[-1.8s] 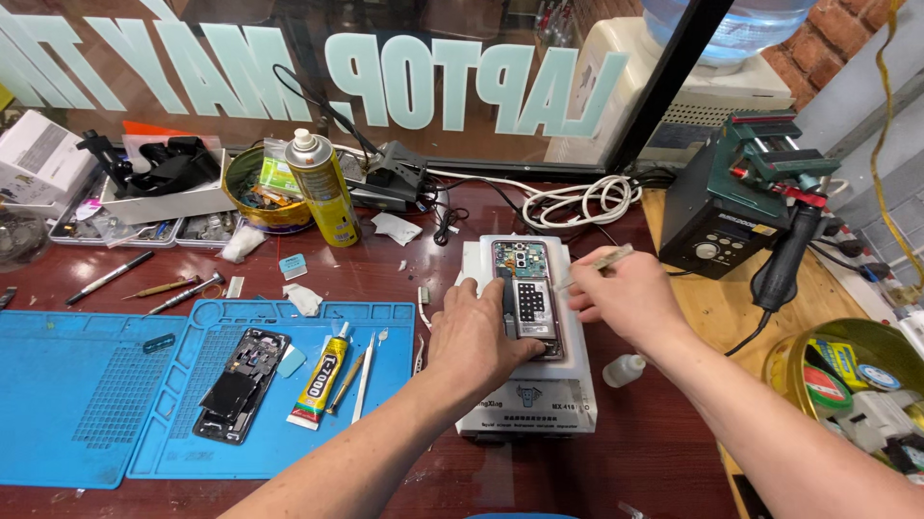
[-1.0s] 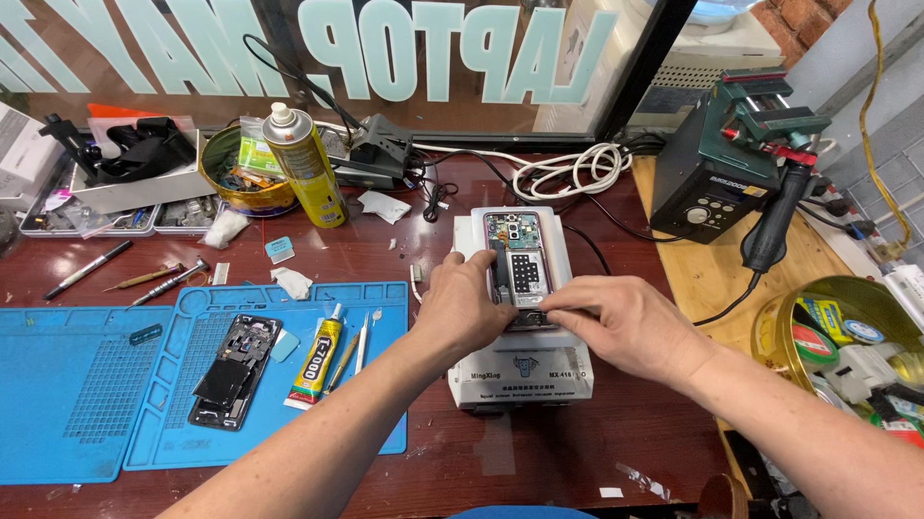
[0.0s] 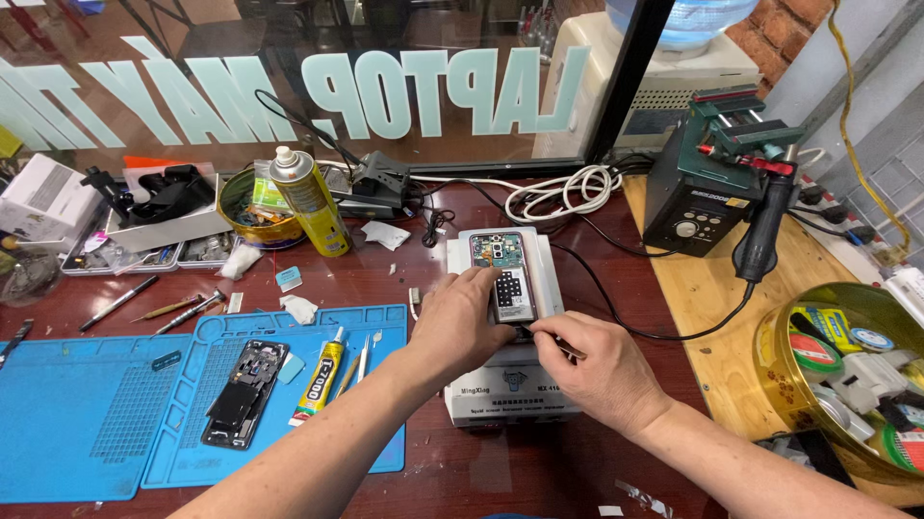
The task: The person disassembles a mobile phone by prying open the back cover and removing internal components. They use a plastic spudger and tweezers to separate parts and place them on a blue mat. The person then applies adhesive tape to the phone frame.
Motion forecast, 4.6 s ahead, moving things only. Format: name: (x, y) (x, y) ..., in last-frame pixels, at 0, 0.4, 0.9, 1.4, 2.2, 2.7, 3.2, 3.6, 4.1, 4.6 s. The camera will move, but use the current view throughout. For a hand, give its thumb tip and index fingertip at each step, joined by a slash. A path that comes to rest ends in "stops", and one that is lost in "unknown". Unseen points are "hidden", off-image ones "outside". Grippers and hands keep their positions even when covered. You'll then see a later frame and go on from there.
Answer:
flat metal pry tool: (556, 342) (559, 346) (572, 329) (569, 320) hidden hidden (577, 244) (607, 289) (598, 299) hidden
silver phone battery with black dotted patch: (511, 294) (514, 291) (511, 291) (468, 282) (422, 271) (482, 256) (512, 251) (530, 252) (530, 266) (528, 272)
left hand: (512, 335)/(498, 272) (512, 332)/(498, 274) (519, 329)/(498, 285) (478, 302)/(481, 292) (429, 285)/(437, 280) (484, 276)/(495, 269) (511, 247)/(506, 262) (524, 250)/(534, 244) (502, 243)/(525, 249) (521, 264)/(522, 246)
right hand: (544, 340)/(539, 333) (550, 344)/(540, 330) (551, 323)/(537, 311) (564, 311)/(544, 302) (505, 356)/(526, 302) (510, 251)/(498, 248) (520, 242)/(516, 241) (555, 224)/(537, 233) (553, 236)/(550, 253) (540, 256)/(534, 262)

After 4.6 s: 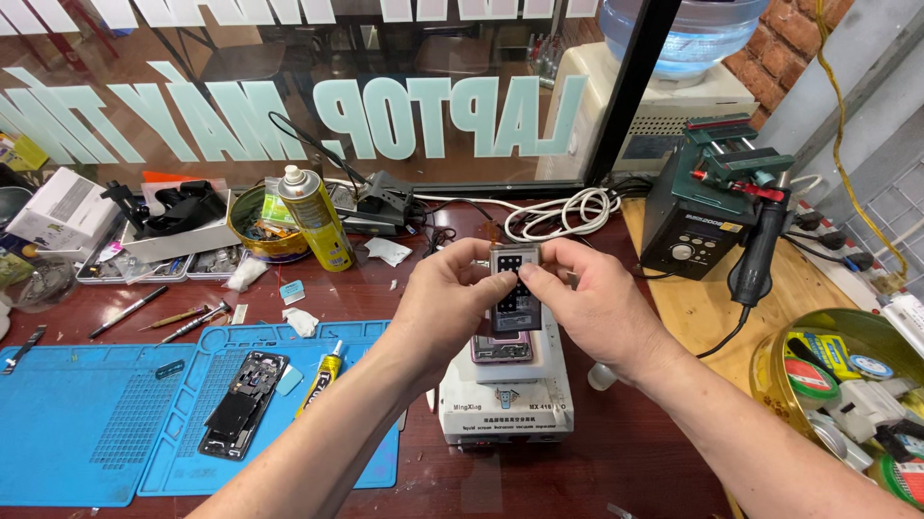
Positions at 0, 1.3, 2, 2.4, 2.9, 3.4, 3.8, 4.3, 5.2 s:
flat metal pry tool: hidden (584, 319) (520, 360) (388, 369) (308, 406) (374, 366) (563, 280) (528, 280) (487, 283)
silver phone battery with black dotted patch: (515, 287) (524, 246) (410, 309) (246, 347) (91, 408) (100, 414) stops
left hand: (510, 279)/(512, 262) (506, 272)/(495, 279) (413, 322)/(419, 316) (251, 360)/(254, 346) (66, 430)/(19, 435) (334, 317)/(340, 311) (453, 316)/(459, 311) (461, 302)/(461, 289) (471, 309)/(463, 283)
right hand: (527, 272)/(522, 277) (562, 245)/(556, 241) (461, 285)/(446, 302) (326, 331)/(324, 345) (273, 304)/(268, 310) (382, 292)/(373, 302) (540, 288)/(535, 293) (505, 288)/(502, 294) (481, 301)/(481, 278)

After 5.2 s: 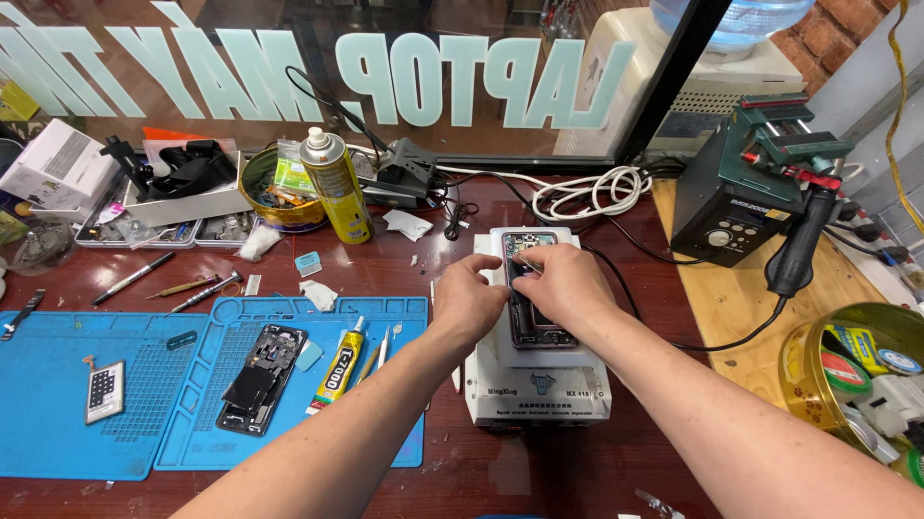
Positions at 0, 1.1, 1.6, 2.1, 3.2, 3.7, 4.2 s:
flat metal pry tool: (525, 265) (619, 265) (585, 320) (578, 327) (576, 330) (568, 298) (526, 284)
small dark gray phone bracket: (511, 293) (520, 278) (520, 278) (520, 278) (517, 271) (499, 274) (461, 279)
left hand: (506, 292)/(497, 264) (503, 290)/(492, 272) (538, 347)/(528, 311) (543, 352)/(537, 321) (513, 278)/(488, 261) (497, 282)/(496, 283) (460, 290)/(462, 283)
right hand: (519, 284)/(518, 259) (596, 277)/(593, 287) (572, 337)/(564, 312) (568, 349)/(566, 325) (565, 349)/(566, 326) (544, 307)/(551, 297) (515, 293)/(514, 276)

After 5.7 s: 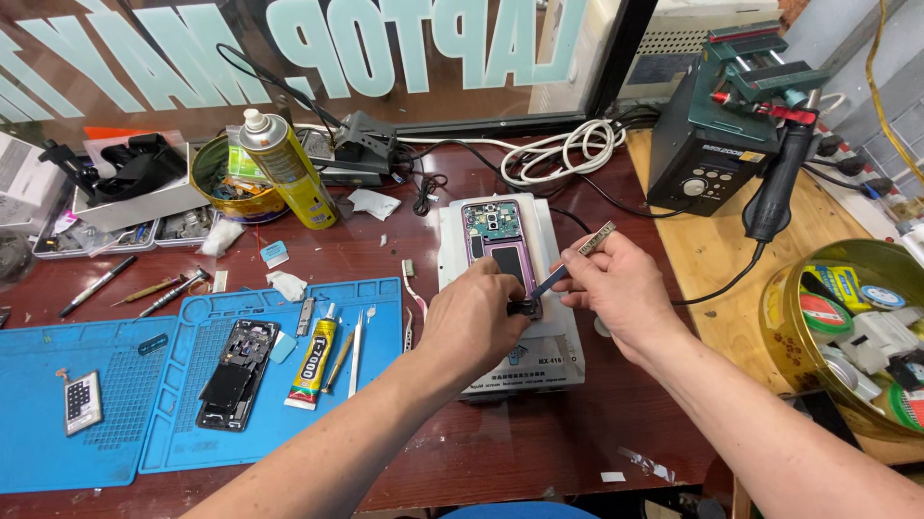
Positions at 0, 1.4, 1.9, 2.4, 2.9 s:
left hand: (522, 321)/(517, 300) (527, 326)/(516, 302) (526, 326)/(515, 301) (488, 336)/(460, 292) (440, 325)/(453, 304)
right hand: (569, 253)/(569, 254) (552, 255)/(554, 258) (551, 259)/(551, 265) (556, 257)/(560, 267) (560, 257)/(563, 267)

